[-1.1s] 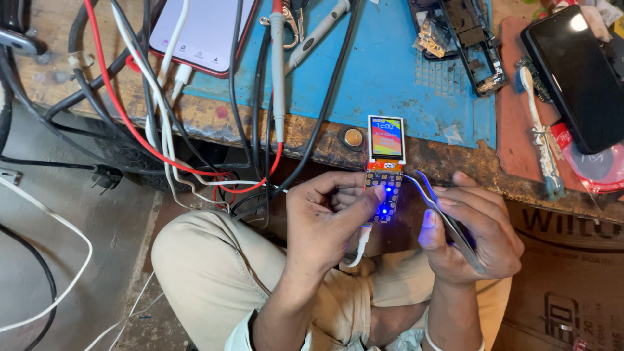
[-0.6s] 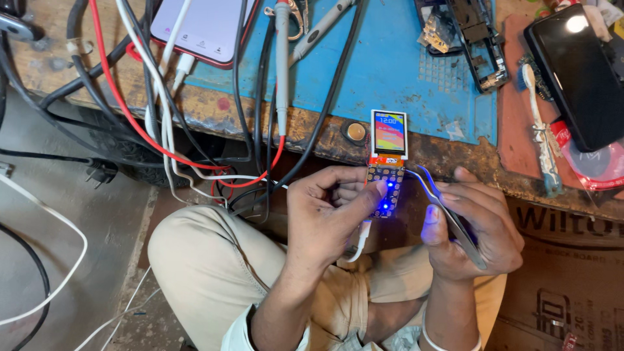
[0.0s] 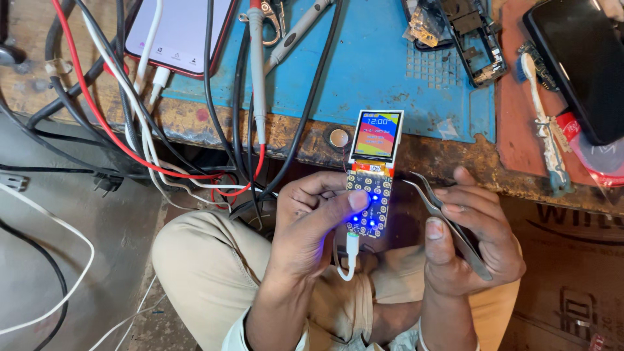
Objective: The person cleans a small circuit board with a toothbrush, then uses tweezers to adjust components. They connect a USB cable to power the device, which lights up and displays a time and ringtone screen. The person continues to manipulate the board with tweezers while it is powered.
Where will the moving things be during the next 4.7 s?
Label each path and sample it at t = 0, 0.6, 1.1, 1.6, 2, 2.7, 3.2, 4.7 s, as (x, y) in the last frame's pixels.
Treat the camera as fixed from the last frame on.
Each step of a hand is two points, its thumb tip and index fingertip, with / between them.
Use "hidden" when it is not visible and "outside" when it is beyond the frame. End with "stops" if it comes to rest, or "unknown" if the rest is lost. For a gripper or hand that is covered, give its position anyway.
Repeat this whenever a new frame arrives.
phone circuit board with screen and red battery: (371, 175) (226, 218) (137, 311) outside (463, 346) outside (441, 347) (412, 311)
curved metal tweezers: (451, 228) (379, 303) (321, 337) hidden hidden (514, 326) (478, 319) (464, 291)
white USB cable: (349, 271) (307, 296) (264, 260) (253, 261) (374, 232) (393, 241) (375, 230) (372, 208)
left hand: (357, 198)/(363, 185) (226, 243)/(251, 226) (156, 285)/(143, 295) outside outside outside (409, 340)/outside (380, 309)/(373, 282)
right hand: (439, 223)/(453, 211) (368, 310)/(377, 274) (345, 324)/(344, 315) (431, 306)/(431, 298) (530, 270)/(490, 311) outside/(443, 314) (463, 341)/(424, 320) (425, 307)/(428, 291)

